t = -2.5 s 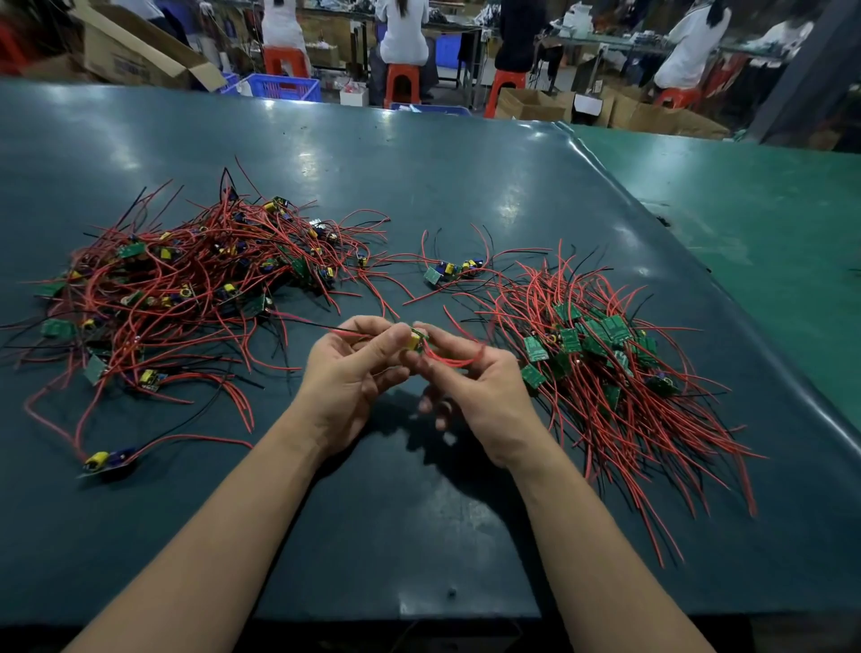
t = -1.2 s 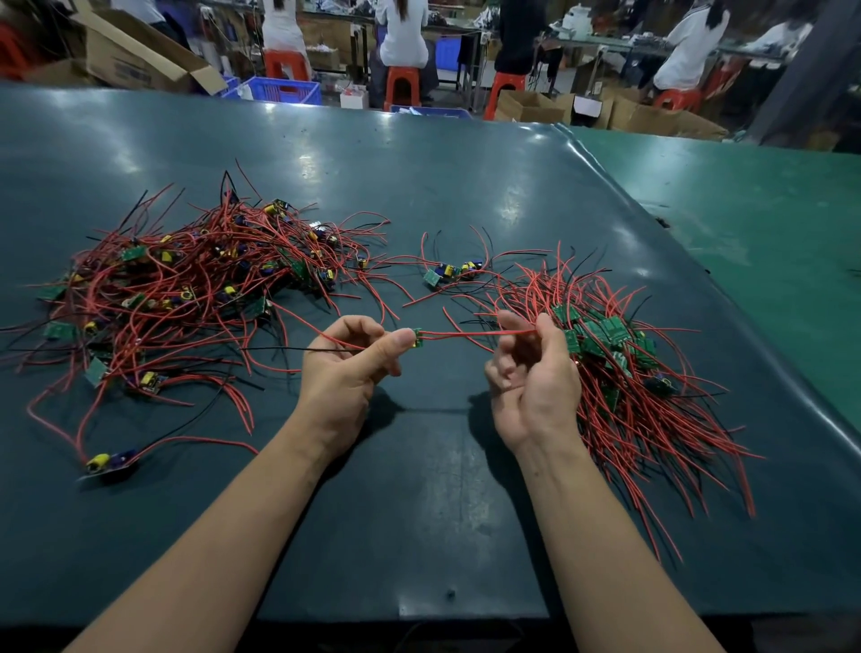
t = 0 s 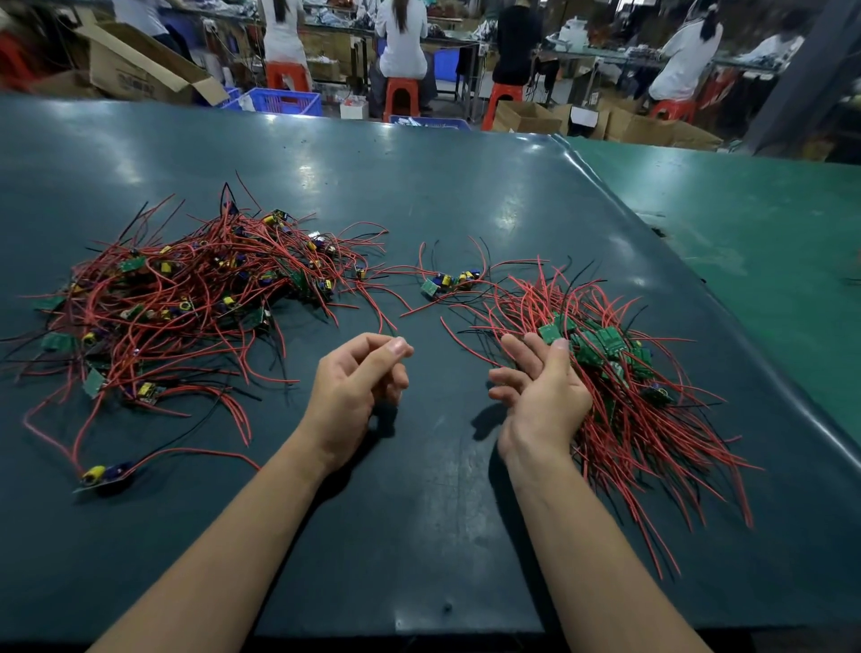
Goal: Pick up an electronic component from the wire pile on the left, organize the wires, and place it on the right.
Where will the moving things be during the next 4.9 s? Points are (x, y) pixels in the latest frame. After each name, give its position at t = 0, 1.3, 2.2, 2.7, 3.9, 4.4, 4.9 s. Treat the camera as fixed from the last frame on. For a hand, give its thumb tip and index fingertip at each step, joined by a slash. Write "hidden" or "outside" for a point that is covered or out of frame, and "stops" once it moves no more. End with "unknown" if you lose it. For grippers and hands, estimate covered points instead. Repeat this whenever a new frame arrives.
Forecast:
small circuit board with red and black wires: (261, 318) (261, 318) (271, 322) (279, 335) (443, 364) (432, 362) (428, 355)
left hand: (401, 343)/(407, 355) (265, 350)/(258, 341) (276, 320)/(254, 310) (278, 332)/(272, 323) (419, 347)/(431, 347) (433, 358)/(420, 373) (419, 347)/(420, 353)
right hand: (556, 339)/(520, 340) (458, 356)/(442, 357) (456, 359)/(440, 358) (453, 360)/(437, 361) (452, 341)/(437, 343) (440, 357)/(441, 345) (437, 351)/(446, 337)

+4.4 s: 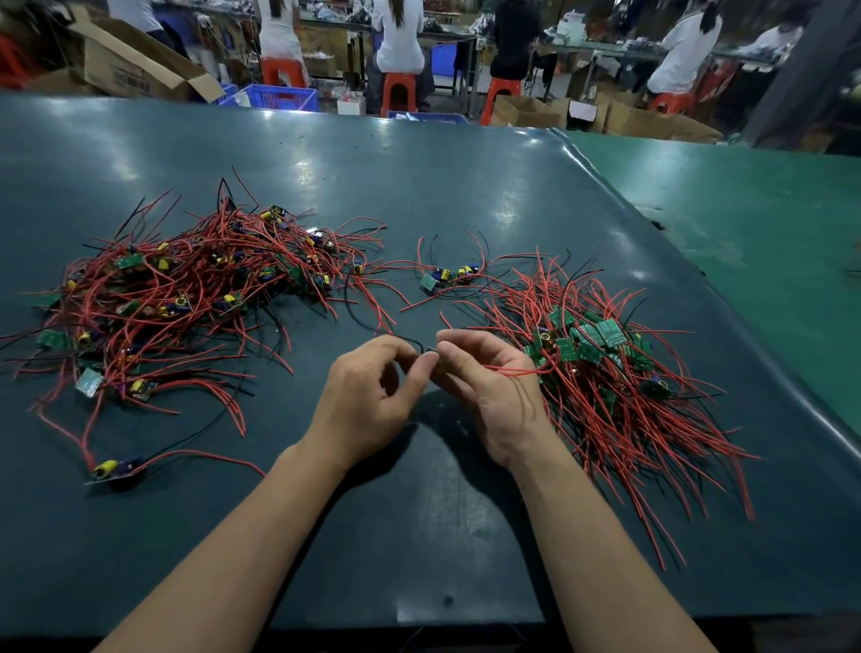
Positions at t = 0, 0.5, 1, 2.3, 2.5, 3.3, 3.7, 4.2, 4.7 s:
small circuit board with red and black wires: (430, 355) (427, 349) (391, 332) (405, 410) (417, 394) (414, 409) (408, 404) (409, 403) (411, 395)
left hand: (432, 352)/(419, 368) (417, 341)/(419, 347) (361, 310)/(379, 322) (431, 377)/(432, 422) (431, 366)/(447, 403) (436, 381)/(437, 423) (430, 379)/(431, 419) (430, 378)/(433, 417) (424, 368)/(434, 405)
right hand: (438, 351)/(439, 339) (436, 345)/(444, 331) (461, 327)/(446, 332) (425, 361)/(408, 366) (439, 341)/(433, 359) (496, 323)/(492, 347) (495, 326)/(496, 342) (498, 328)/(508, 347) (431, 349)/(424, 365)

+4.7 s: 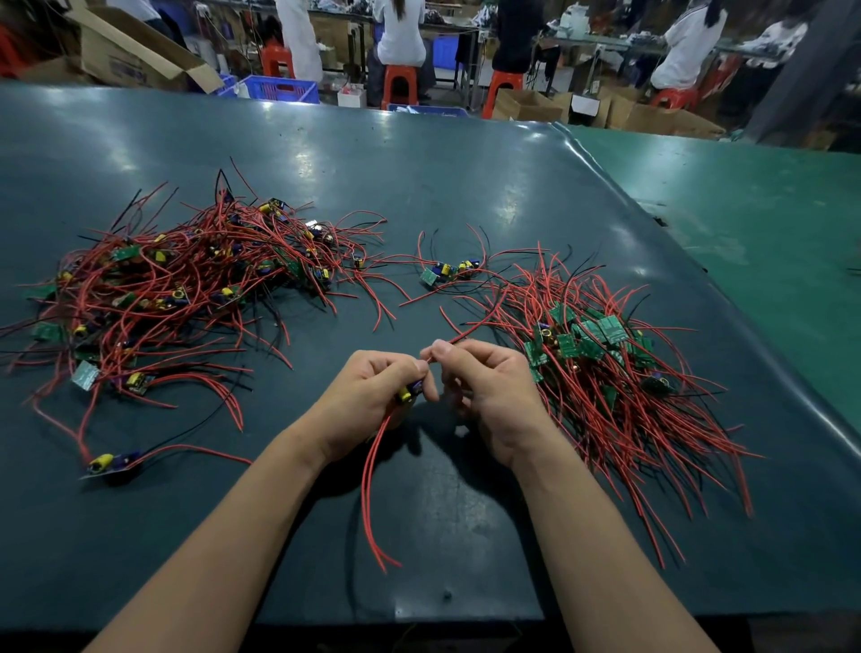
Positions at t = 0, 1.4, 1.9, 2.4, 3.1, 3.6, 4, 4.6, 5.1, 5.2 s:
small circuit board with red and black wires: (410, 390) (399, 342) (404, 347) (398, 335) (455, 320) hidden hidden hidden hidden hidden
small circuit board with red wires: (227, 292) (227, 292) (227, 292) (227, 292) (227, 292) (227, 292) (227, 292) (237, 292) (245, 292) (260, 280)
left hand: (424, 364)/(434, 401) (419, 341)/(410, 355) (426, 340)/(419, 355) (406, 335)/(402, 342) (412, 348)/(415, 330) (385, 336)/(405, 329) (327, 316)/(330, 315) (254, 310)/(226, 290) (247, 298)/(228, 287) (260, 292)/(246, 271)
right hand: (431, 345)/(423, 360) (458, 320)/(444, 334) (532, 312)/(512, 336) (524, 316)/(526, 321) (463, 321)/(462, 318) (579, 318)/(564, 328) (533, 314)/(503, 338) (500, 317)/(478, 349) (482, 321)/(465, 353) (461, 326)/(450, 357)

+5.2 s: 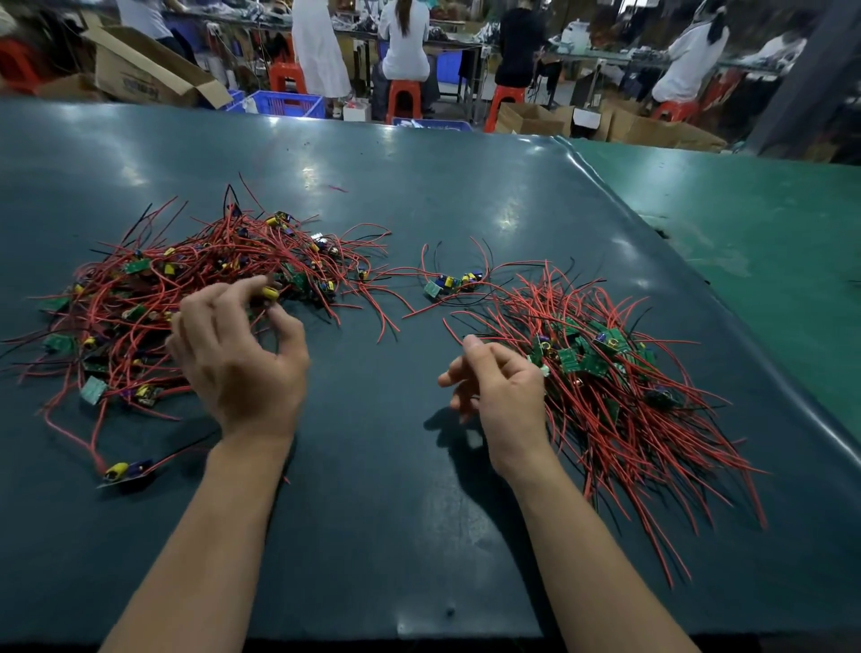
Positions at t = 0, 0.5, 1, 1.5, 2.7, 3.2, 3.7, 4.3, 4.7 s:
small circuit board with red wires: (268, 294) (445, 338) (421, 345) (425, 349) (431, 268) stops
small circuit board with red and black wires: (328, 287) (328, 287) (328, 287) (328, 287) (322, 296) (321, 242) (456, 364) (431, 362) (419, 360)
left hand: (267, 305)/(254, 285) (422, 356)/(415, 351) (425, 363)/(417, 345) (416, 353)/(414, 349) (305, 305)/(300, 285) (316, 248)/(306, 237) (430, 367)/(421, 334) (431, 367)/(429, 372) (408, 354)/(410, 375)
right hand: (465, 338)/(454, 370) (454, 339)/(443, 340) (439, 345)/(429, 336) (440, 346)/(433, 349) (434, 356)/(421, 373) (436, 355)/(423, 372) (461, 335)/(448, 342) (443, 349)/(435, 341) (462, 340)/(461, 333)

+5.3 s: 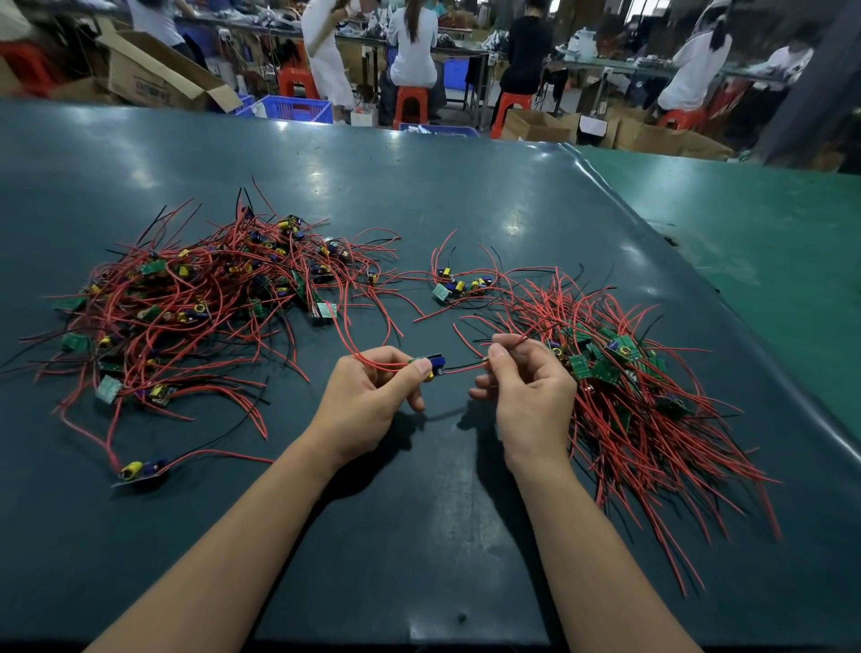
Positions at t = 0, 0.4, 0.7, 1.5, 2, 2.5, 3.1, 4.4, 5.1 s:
small circuit board with red and black wires: (433, 366) (433, 367) (430, 364) (429, 361) (387, 347) (428, 370) (434, 376) (452, 361) (574, 332)
left hand: (423, 359)/(426, 381) (425, 362)/(425, 384) (421, 359)/(424, 381) (418, 356)/(418, 378) (371, 328)/(383, 346) (443, 381)/(431, 350) (445, 385)/(436, 360) (431, 367)/(436, 337) (307, 345)/(289, 324)
right hand: (498, 347)/(492, 345) (511, 341)/(511, 340) (539, 349)/(534, 342) (516, 337)/(497, 346) (593, 334)/(556, 349) (444, 359)/(434, 351) (534, 334)/(520, 347) (439, 361)/(426, 391) (586, 327)/(550, 329)

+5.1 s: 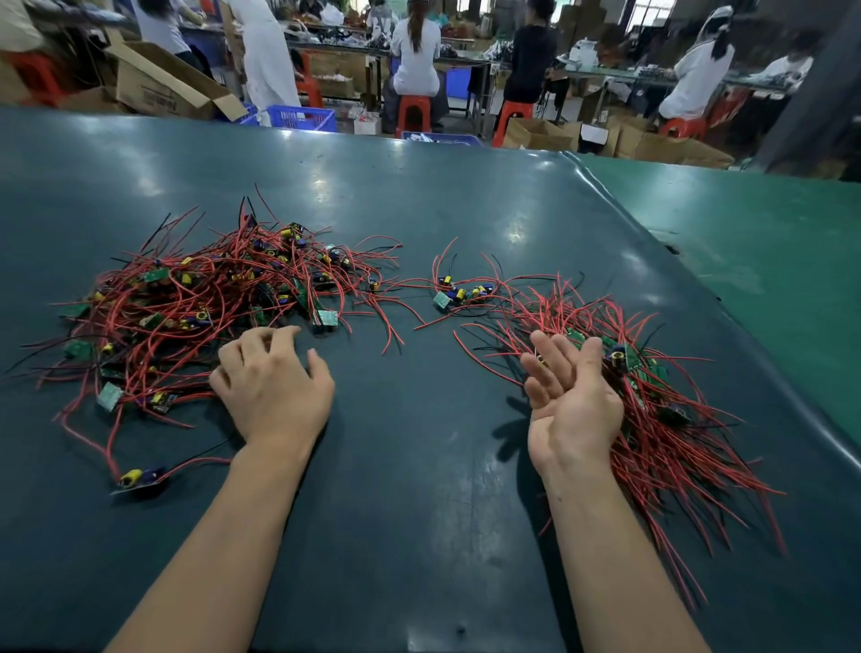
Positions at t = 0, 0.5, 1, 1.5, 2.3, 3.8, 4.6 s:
small circuit board with red and black wires: hidden hidden hidden hidden (324, 311) (429, 364) (444, 378)
left hand: (308, 352)/(290, 331) (294, 355)/(295, 343) (244, 345)/(210, 322) (269, 337)/(261, 338) (346, 343)/(360, 323) (418, 362)/(405, 351) (437, 379)/(429, 382)
right hand: (588, 336)/(551, 337) (501, 343)/(475, 367) (492, 346)/(471, 374) (482, 353)/(463, 380) (451, 372)/(443, 377) (431, 381)/(431, 363) (464, 359)/(459, 351)

